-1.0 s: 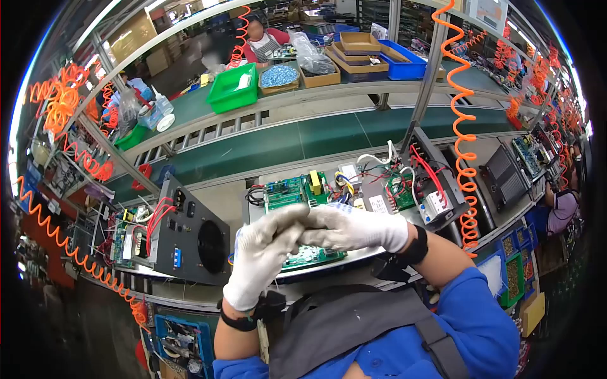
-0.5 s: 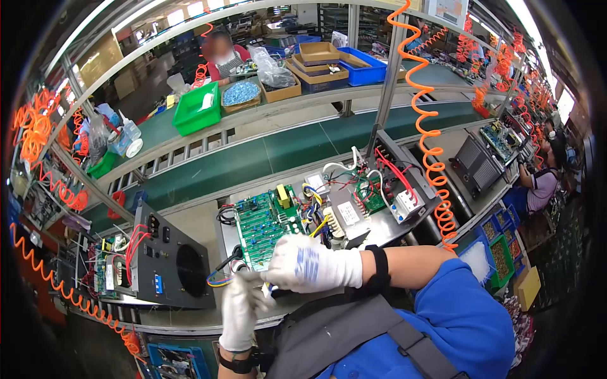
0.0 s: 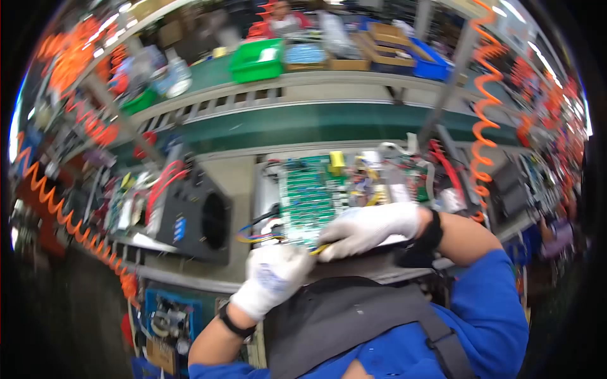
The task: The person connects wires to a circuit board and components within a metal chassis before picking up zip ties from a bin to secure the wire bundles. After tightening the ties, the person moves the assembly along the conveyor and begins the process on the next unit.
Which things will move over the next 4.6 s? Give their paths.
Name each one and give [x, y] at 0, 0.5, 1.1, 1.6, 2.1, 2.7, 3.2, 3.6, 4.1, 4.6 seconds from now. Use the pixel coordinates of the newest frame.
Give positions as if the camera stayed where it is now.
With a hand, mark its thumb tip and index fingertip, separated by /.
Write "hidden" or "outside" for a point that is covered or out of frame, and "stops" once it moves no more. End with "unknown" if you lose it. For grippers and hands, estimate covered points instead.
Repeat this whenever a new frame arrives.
yellow and blue wire harness with white connector: [319, 250] [324, 250] [316, 245] [320, 249] [324, 252] [323, 254] [328, 257] [338, 256] [362, 225] [354, 220]
left hand: [311, 260]/[309, 255] [311, 243]/[326, 263] [311, 240]/[326, 249] [314, 262]/[306, 258] [323, 263]/[316, 264] [325, 258]/[331, 265] [310, 248]/[318, 247] [338, 264]/[334, 249] [333, 248]/[331, 229] [336, 251]/[333, 229]
right hand: [330, 256]/[331, 250] [331, 251]/[324, 244] [330, 246]/[322, 240] [325, 253]/[330, 257] [336, 255]/[328, 247] [336, 258]/[324, 251] [336, 261]/[335, 254] [342, 257]/[343, 250] [364, 225]/[373, 228] [365, 226]/[371, 225]

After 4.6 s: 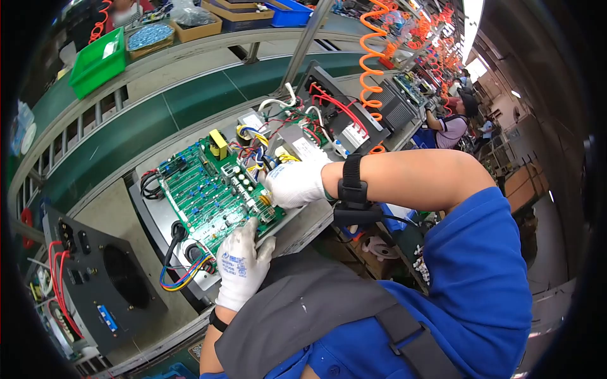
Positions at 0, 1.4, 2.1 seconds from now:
left hand: [269, 240]/[253, 219] [258, 233]/[251, 221] [323, 201]/[308, 193]
right hand: [284, 199]/[287, 194] [355, 103]/[348, 92] [313, 145]/[303, 133]

